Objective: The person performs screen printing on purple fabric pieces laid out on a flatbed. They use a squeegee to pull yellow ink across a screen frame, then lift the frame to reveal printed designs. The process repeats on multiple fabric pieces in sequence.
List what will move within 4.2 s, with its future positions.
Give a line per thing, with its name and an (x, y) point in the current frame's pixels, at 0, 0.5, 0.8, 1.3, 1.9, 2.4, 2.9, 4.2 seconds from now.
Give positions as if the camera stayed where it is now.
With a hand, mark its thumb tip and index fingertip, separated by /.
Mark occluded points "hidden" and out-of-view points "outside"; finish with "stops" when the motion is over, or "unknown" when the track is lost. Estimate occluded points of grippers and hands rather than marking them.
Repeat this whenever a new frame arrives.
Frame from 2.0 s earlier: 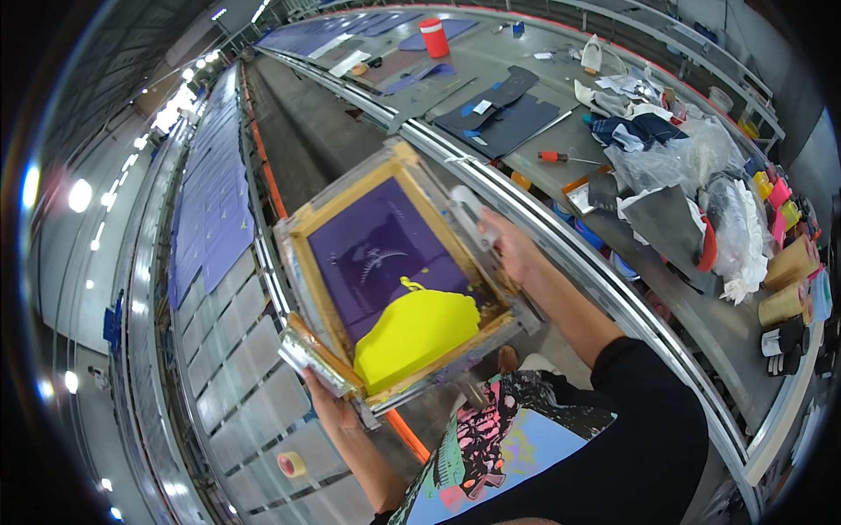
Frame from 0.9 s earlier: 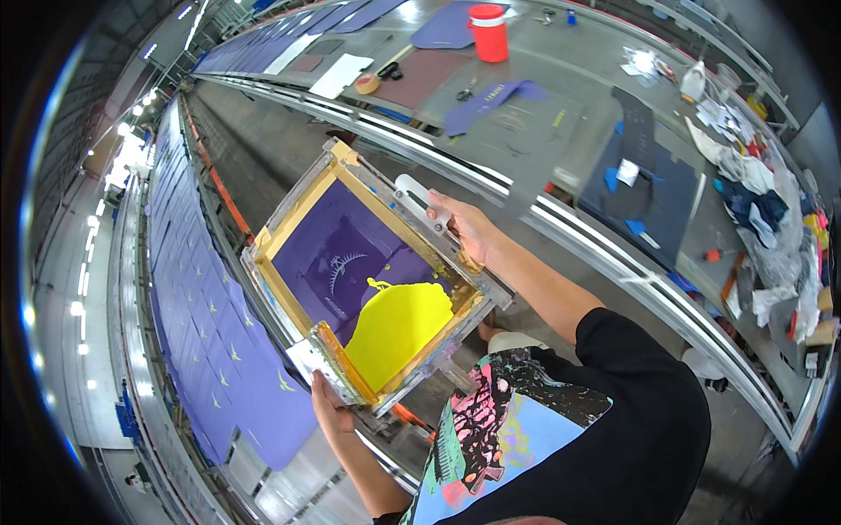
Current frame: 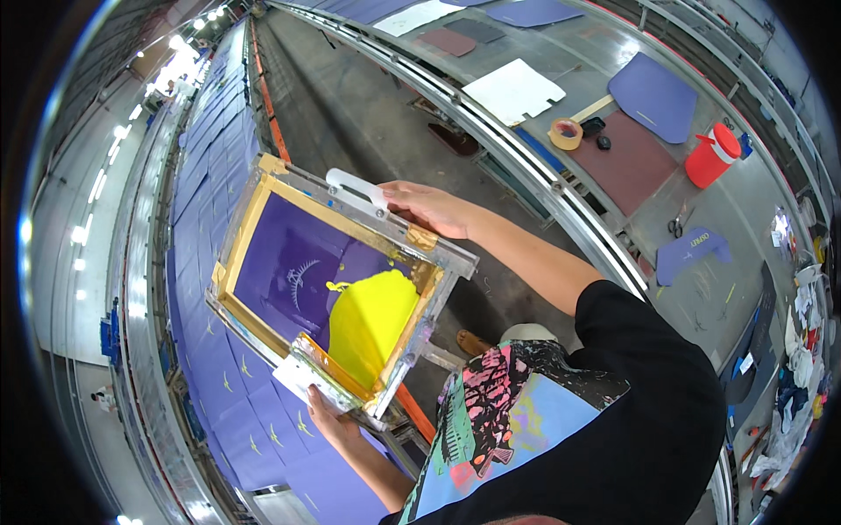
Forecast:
wood and metal screen printing frame: (335, 289) (297, 154) (289, 104) (294, 65) (364, 8) outside (418, 1) outside
metal-handled squeegee: (318, 377) (270, 232) (260, 172) (266, 109) (324, 28) (384, 1) (388, 2) outside
left hand: (307, 387)/(313, 375) (256, 233)/(269, 235) (246, 174)/(256, 179) (255, 106)/(260, 114) (320, 26)/(324, 30) outside outside/(387, 4) outside
right hand: (385, 191)/(372, 197) (367, 95)/(362, 100) (342, 53)/(340, 60) (334, 34)/(338, 39) (392, 1)/(405, 4) outside (462, 6)/(466, 9) outside

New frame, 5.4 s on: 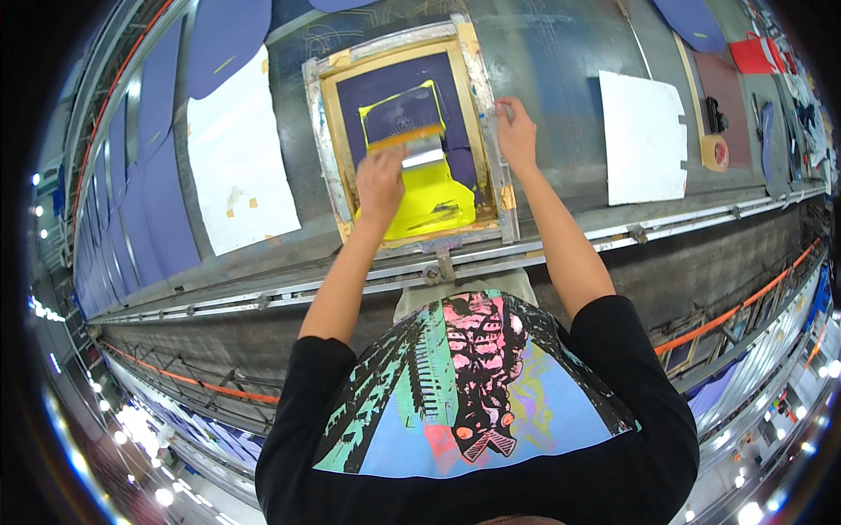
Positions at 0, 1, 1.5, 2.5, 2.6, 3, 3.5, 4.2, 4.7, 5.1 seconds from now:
wood and metal screen printing frame: (409, 139) (415, 144) (415, 144) (337, 158) (322, 164) (352, 153) (353, 160) (366, 155) stops
metal-handled squeegee: (407, 148) (400, 95) (419, 159) (321, 198) (300, 207) (333, 188) (316, 197) (351, 151) (371, 153) (370, 108)
left hand: (394, 168)/(405, 151) (377, 111)/(386, 95) (394, 170)/(408, 155) (319, 221)/(311, 203) (298, 226)/(288, 208) (331, 215)/(321, 193) (313, 224)/(304, 205) (333, 165)/(340, 147) (358, 167)/(368, 153) (348, 119)/(358, 108)
right hand: (500, 105)/(501, 101) (504, 107)/(503, 104) (505, 109)/(504, 109) (413, 91)/(411, 91) (390, 94)/(388, 95) (421, 98)/(419, 98) (430, 118)/(426, 115) (449, 125)/(448, 122) stops

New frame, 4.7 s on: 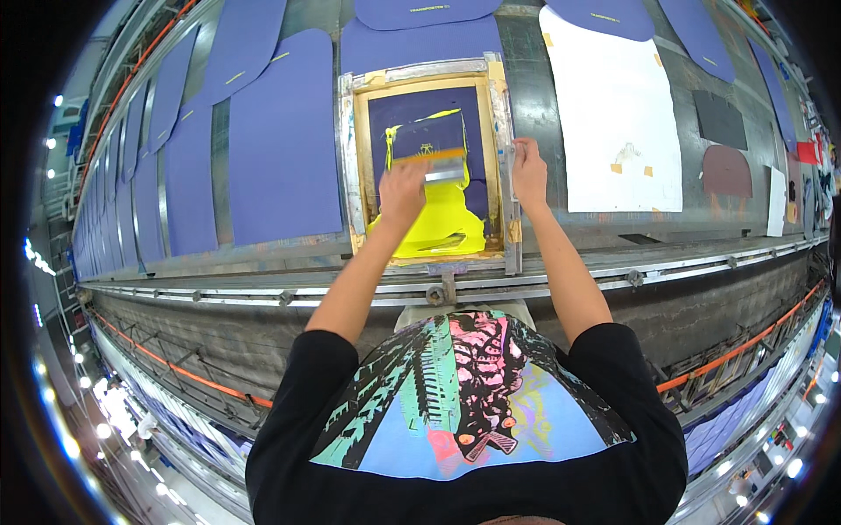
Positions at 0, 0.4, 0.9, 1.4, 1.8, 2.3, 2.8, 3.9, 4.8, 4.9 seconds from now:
wood and metal screen printing frame: (428, 165) (429, 167) (429, 168) (421, 159) (441, 154) (437, 158) (442, 157) (440, 156) (439, 147) (437, 144)
metal-handled squeegee: (432, 167) (431, 117) (438, 197) (433, 201) (451, 192) (438, 193) (449, 237) (443, 192) (438, 177) (439, 141)
left hand: (417, 182)/(429, 167) (406, 127)/(417, 116) (420, 209)/(437, 196) (424, 223)/(435, 204) (438, 209)/(449, 195) (417, 218)/(438, 194) (425, 259)/(448, 239) (426, 203)/(424, 187) (419, 186)/(435, 175) (413, 147)/(426, 134)
right hand: (520, 146)/(518, 144) (518, 144)/(516, 140) (518, 141)/(517, 135) (527, 120)/(523, 117) (539, 131)/(537, 125) stops

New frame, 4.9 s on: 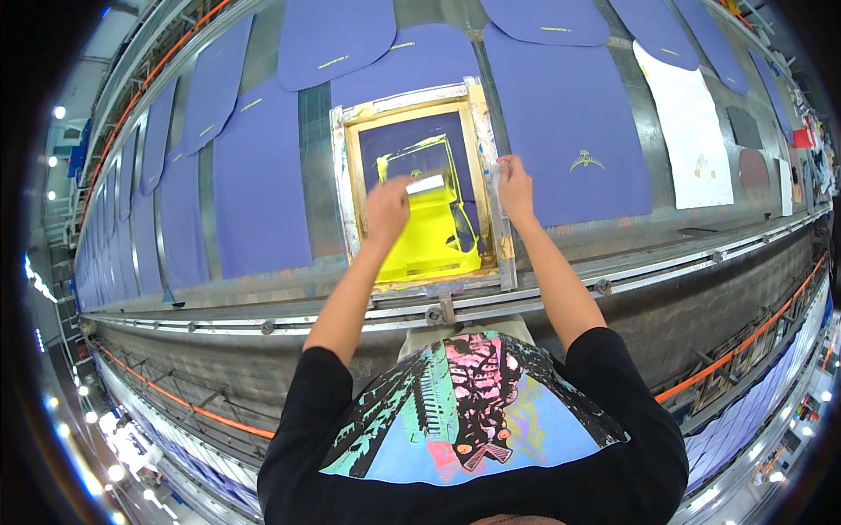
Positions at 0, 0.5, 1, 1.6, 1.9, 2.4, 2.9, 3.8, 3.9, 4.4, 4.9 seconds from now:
wood and metal screen printing frame: (420, 189) (421, 193) (416, 199) (403, 201) (410, 201) (408, 201) (409, 199) (412, 203) (409, 201) (404, 196) (418, 200)
metal-handled squeegee: (422, 186) (427, 208) (435, 231) (422, 269) (407, 244) (406, 201) (413, 220) (420, 234) (420, 236) stops
left hand: (401, 194)/(411, 182) (411, 220)/(421, 207) (422, 249)/(432, 231) (411, 289)/(422, 270) (398, 264)/(398, 248) (394, 214)/(398, 203) (401, 228)/(413, 216) (409, 247)/(418, 231) (406, 253)/(416, 234) (394, 261)/(409, 240) (399, 265)/(411, 242)
right hand: (503, 163)/(503, 161) (502, 161)/(501, 159) (503, 154)/(502, 152) (486, 170)/(485, 168) (492, 168)/(490, 165) (491, 169)/(490, 167) (494, 171)/(493, 171) (494, 163)/(493, 161) (494, 158)/(493, 155) (486, 172)/(482, 169) (487, 179)/(487, 176)

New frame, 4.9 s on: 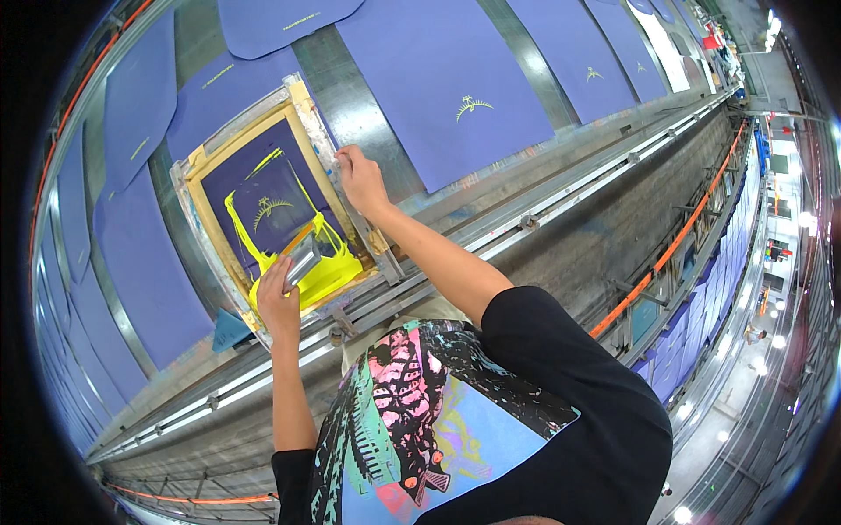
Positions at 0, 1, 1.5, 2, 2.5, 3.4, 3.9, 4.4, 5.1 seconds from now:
wood and metal screen printing frame: (279, 213) (277, 218) (275, 218) (284, 217) (272, 224) (282, 213) (280, 212) (280, 215) (259, 224)
metal-handled squeegee: (297, 257) (275, 209) (252, 164) (301, 243) (302, 254) (279, 214) (293, 234) (267, 165) (286, 258)
left hand: (290, 289)/(289, 261) (264, 229)/(270, 209) (238, 186)/(243, 169) (295, 259)/(299, 240) (298, 278)/(297, 250) (268, 230)/(275, 209) (277, 244)/(288, 227) (248, 183)/(257, 169) (282, 280)/(284, 254)
right hand: (343, 157)/(343, 154) (351, 157)/(352, 155) (352, 155)/(351, 153) (353, 145)/(354, 143) (344, 150)/(343, 148) (357, 151)/(357, 148) (359, 149)/(359, 148) (355, 152)/(356, 149) (332, 143)/(332, 141)

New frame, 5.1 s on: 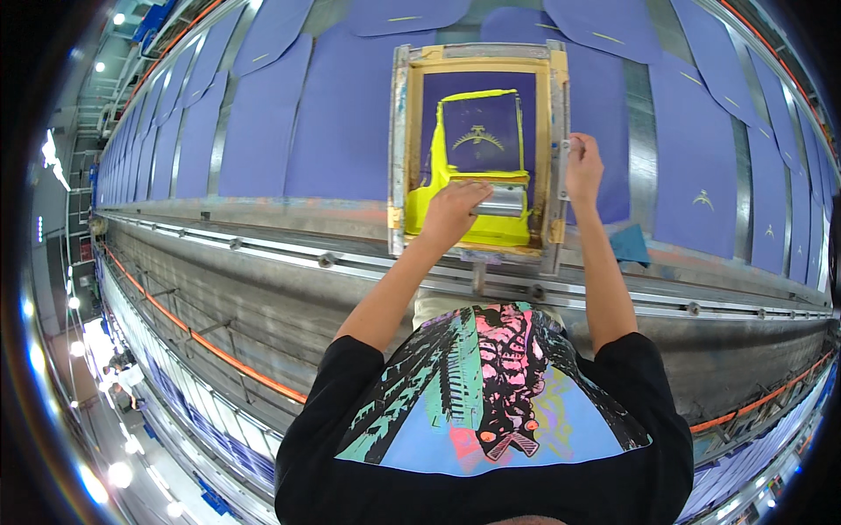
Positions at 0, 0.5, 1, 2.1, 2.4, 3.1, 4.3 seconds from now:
wood and metal screen printing frame: (478, 155) (473, 158) (480, 158) (490, 163) (501, 172) (473, 168) (481, 174)
metal-handled squeegee: (491, 196) (477, 203) (486, 160) (486, 148) (487, 200) (475, 208) (485, 188)
left hand: (474, 209)/(493, 191) (458, 219)/(476, 199) (464, 167)/(483, 157) (459, 149)/(473, 143) (463, 210)/(481, 197) (455, 223)/(474, 205) (467, 180)/(480, 173)
right hand: (577, 140)/(575, 138) (561, 155)/(560, 153) (568, 157)/(567, 155) (565, 160)/(563, 157) (569, 165)/(568, 161) (560, 169)/(558, 168) (564, 174)/(563, 174)

